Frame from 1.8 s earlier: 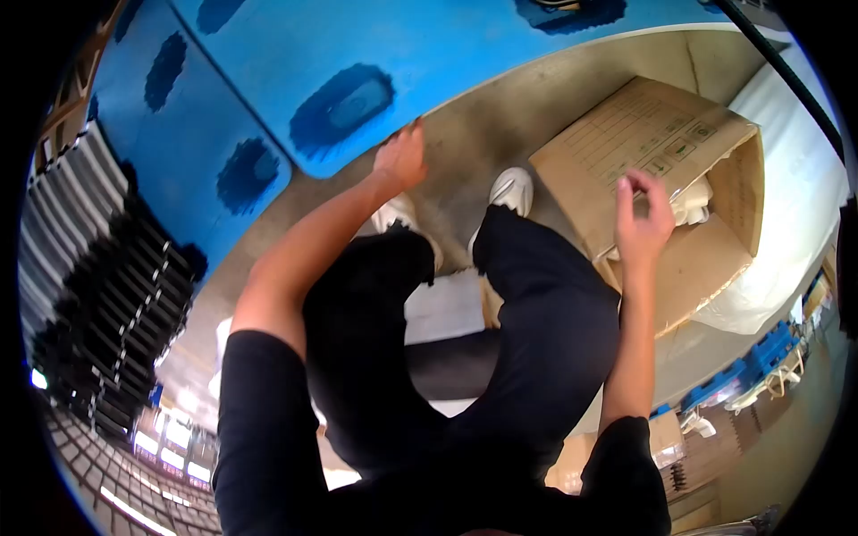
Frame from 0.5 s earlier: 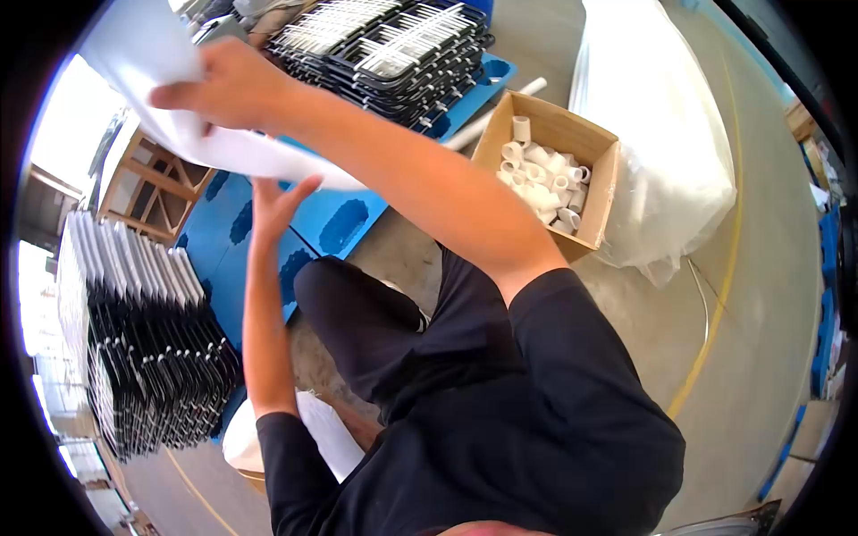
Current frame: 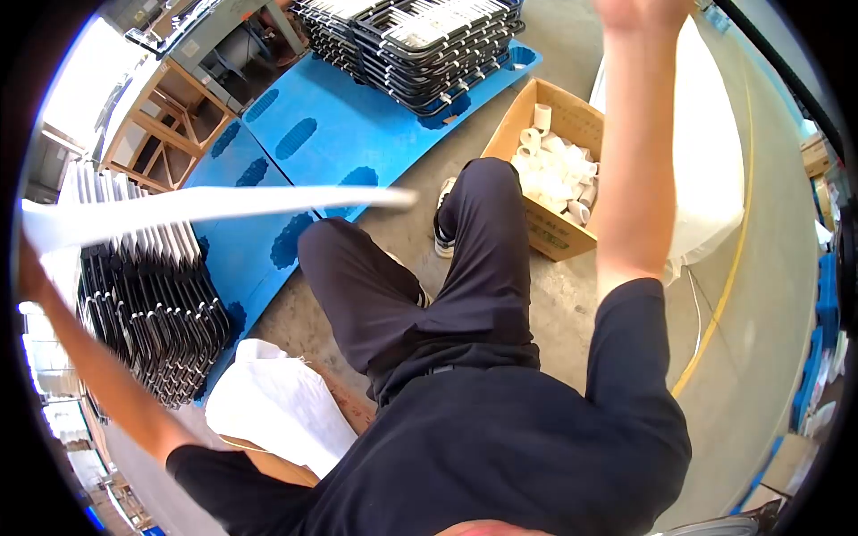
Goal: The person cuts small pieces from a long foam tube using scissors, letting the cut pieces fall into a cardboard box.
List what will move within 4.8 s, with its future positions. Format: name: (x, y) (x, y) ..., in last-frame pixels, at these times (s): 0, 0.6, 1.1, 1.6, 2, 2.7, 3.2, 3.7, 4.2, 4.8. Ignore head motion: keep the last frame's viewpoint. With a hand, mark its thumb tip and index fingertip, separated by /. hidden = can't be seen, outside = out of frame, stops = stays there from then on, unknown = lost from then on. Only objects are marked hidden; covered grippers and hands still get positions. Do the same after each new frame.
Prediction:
long white foam tube: (201, 204) (433, 128) (433, 111) (389, 104) (408, 101) (413, 110) (410, 120) (419, 119) (422, 120) (415, 114)
open cardboard box of foam pieces: (550, 167) (550, 167) (550, 167) (524, 148) (525, 159) (473, 209) (475, 196) stops

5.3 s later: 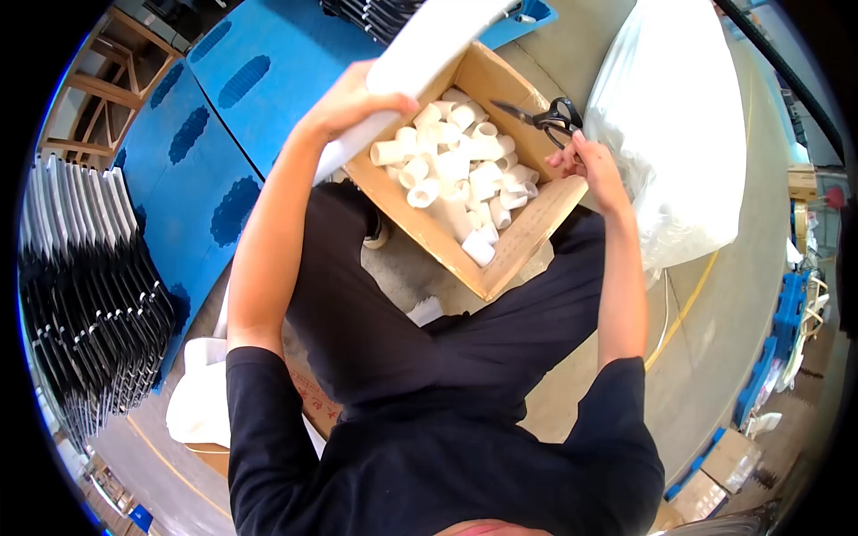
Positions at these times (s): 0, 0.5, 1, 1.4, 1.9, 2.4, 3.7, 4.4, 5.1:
long white foam tube: (402, 74) (466, 88) (448, 88) (260, 193) (286, 202) (174, 310) (293, 183) (366, 154) (311, 172)
black scissors: (543, 119) (462, 103) (496, 145) (624, 123) (633, 136) (556, 125) (534, 101) (494, 161) (490, 168)
left hand: (412, 110)/(414, 86) (472, 117)/(477, 98) (428, 119)/(435, 77) (401, 174)/(406, 131) (175, 280)/(164, 260) unknown
right hand: (577, 132)/(564, 163) (496, 149)/(483, 138) (501, 132)/(491, 127) (629, 115)/(609, 92) (623, 110)/(609, 95) (531, 107)/(512, 97) (497, 137)/(515, 129) (481, 206)/(484, 175) (471, 215)/(484, 172)

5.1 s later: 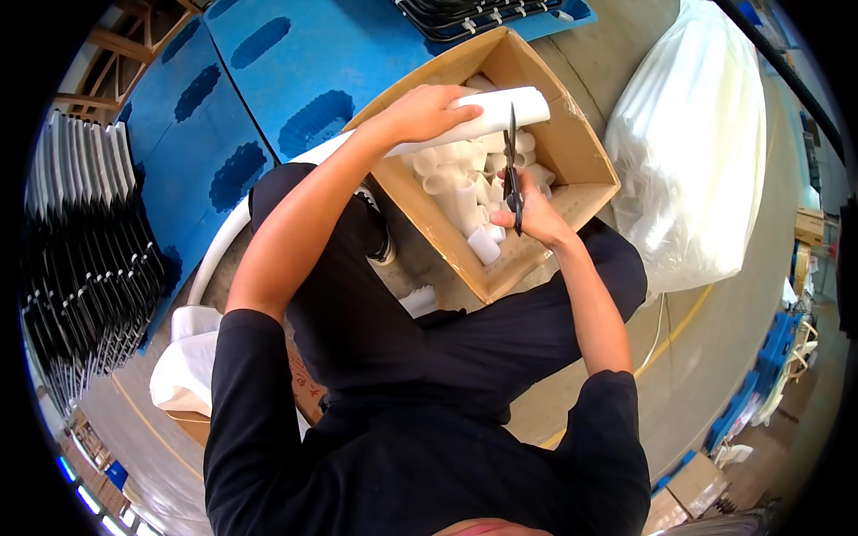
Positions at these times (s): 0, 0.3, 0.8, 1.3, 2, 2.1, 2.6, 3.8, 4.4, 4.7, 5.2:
long white foam tube: (319, 153) (323, 149) (322, 152) (319, 154) (317, 156) (327, 157) (389, 169) (318, 155) stops
black scissors: (512, 172) (508, 172) (507, 167) (489, 171) (492, 173) (509, 159) (558, 122) (510, 165) (507, 166) (499, 159) (499, 161)
left hand: (480, 111)/(465, 109) (482, 114)/(467, 102) (479, 119)/(470, 104) (466, 133)/(453, 127) (464, 137)/(450, 134) (476, 161)/(464, 151) (460, 177)/(448, 147) (480, 113)/(461, 110) (478, 122)/(469, 112) (470, 119)/(456, 115) (466, 139)/(448, 130)
right hand: (486, 220)/(505, 174) (483, 220)/(498, 175) (491, 205)/(498, 175) (481, 197)/(483, 203) (483, 192)/(488, 199) (492, 178)/(495, 183) (524, 152)/(535, 145) (485, 205)/(497, 177) (481, 201)/(497, 174) (489, 184)/(492, 186) (487, 184)/(492, 191)

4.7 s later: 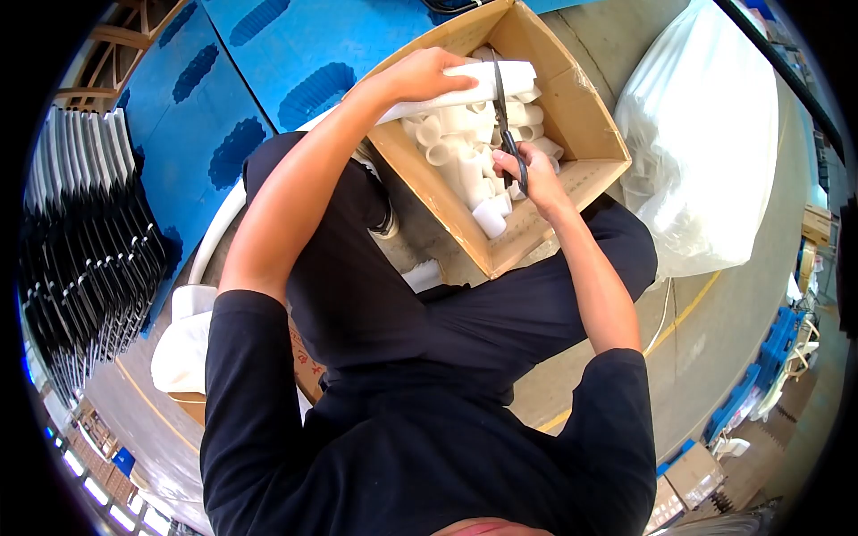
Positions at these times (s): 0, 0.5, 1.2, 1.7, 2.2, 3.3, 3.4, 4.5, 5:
long white foam tube: (314, 123) (318, 122) (330, 130) (364, 128) (308, 132) (382, 107) (382, 109) stops
black scissors: (505, 127) (506, 129) (551, 103) (569, 88) (582, 78) (515, 123) (516, 124) (514, 121) (495, 124)
left hand: (475, 85)/(460, 81) (471, 106)/(452, 98) (481, 147)/(468, 110) (455, 108)/(435, 96) (473, 102)/(460, 87) (471, 52)/(465, 56) (474, 57)/(465, 60) (485, 70)/(475, 69) (460, 80)/(452, 82)
right hand: (495, 152)/(498, 155) (492, 152)/(498, 160) (522, 127)/(529, 125) (528, 103)/(542, 103) (543, 77)/(549, 83) (498, 164)/(501, 137) (496, 165)/(502, 136) (489, 158)/(499, 133) (489, 149)/(494, 159)

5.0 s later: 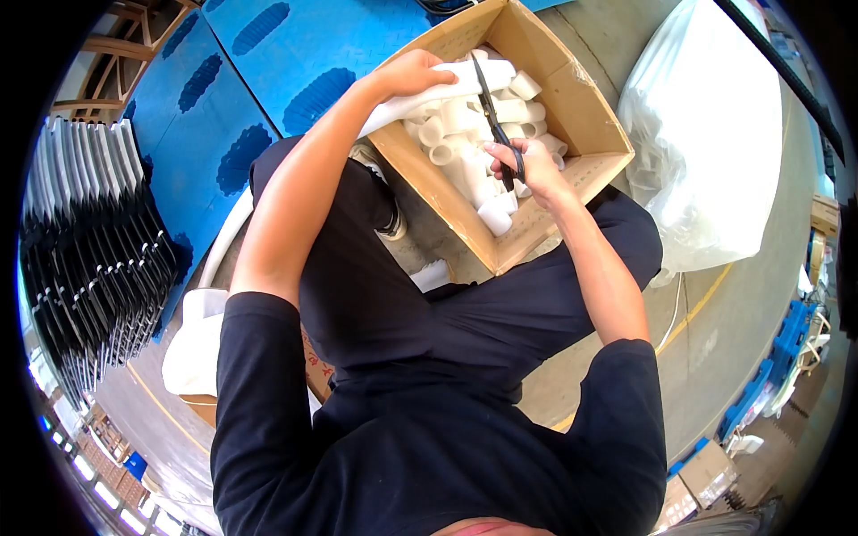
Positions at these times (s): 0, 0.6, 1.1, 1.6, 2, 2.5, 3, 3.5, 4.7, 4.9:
long white foam tube: (382, 117) (331, 131) (335, 132) (389, 133) (381, 123) (374, 113) (383, 123) (375, 120) (321, 133) (321, 132)
black scissors: (493, 121) (518, 113) (538, 89) (555, 78) (553, 78) (491, 124) (489, 123) (482, 118) (571, 69) (582, 73)
left hand: (457, 78)/(449, 82) (485, 122)/(470, 114) (487, 136)/(488, 92) (485, 101)/(476, 91) (471, 85)/(460, 85) (461, 65)/(451, 69) (473, 83)/(463, 85) (453, 75)/(450, 84) (469, 92)/(459, 83) (459, 90)/(465, 74)
right hand: (488, 145)/(494, 155) (500, 131)/(503, 136) (512, 120)/(520, 116) (525, 105)/(533, 103) (516, 109)/(525, 104) (474, 169)/(480, 141) (464, 172)/(483, 140) (471, 159)/(487, 153) (526, 91)/(543, 89) (538, 87)/(556, 87)

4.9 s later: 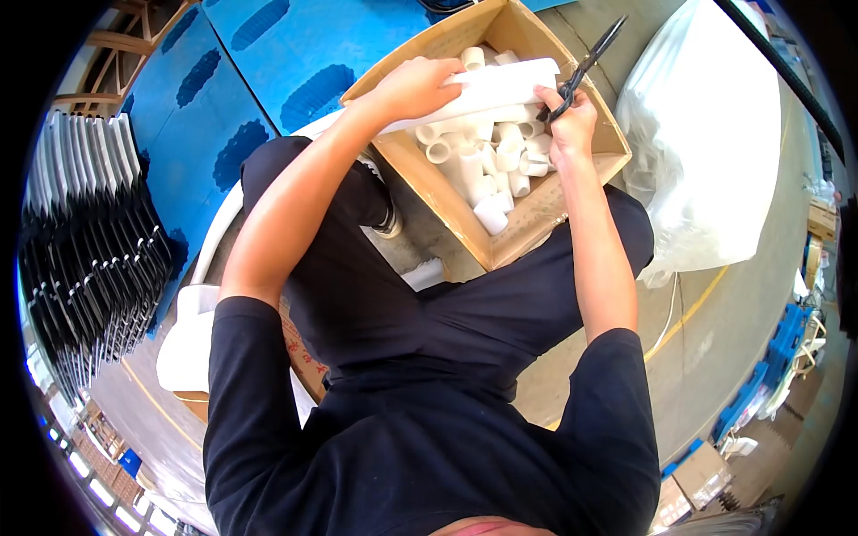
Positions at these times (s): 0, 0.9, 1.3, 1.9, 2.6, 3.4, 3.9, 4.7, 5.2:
long white foam tube: (318, 127) (390, 136) (399, 141) (379, 110) (383, 119) (382, 121) (390, 126) (337, 131) (340, 129)
black scissors: (581, 72) (579, 61) (582, 57) (552, 81) (490, 129) (487, 122) (490, 125) (549, 79) (564, 76)
left hand: (457, 88)/(463, 72) (477, 119)/(476, 105) (498, 97)/(489, 112) (465, 52)/(459, 63) (473, 70)/(462, 74) (462, 84)/(453, 85) (468, 103)/(455, 105) (474, 123)/(465, 93) (483, 124)/(487, 75)
right hand: (536, 86)/(554, 86) (533, 84)/(550, 80) (537, 83)/(554, 76) (521, 116)/(528, 97) (468, 178)/(480, 142) (475, 157)/(485, 156) (477, 159)/(489, 161) (517, 108)/(527, 106) (521, 101)/(531, 98)

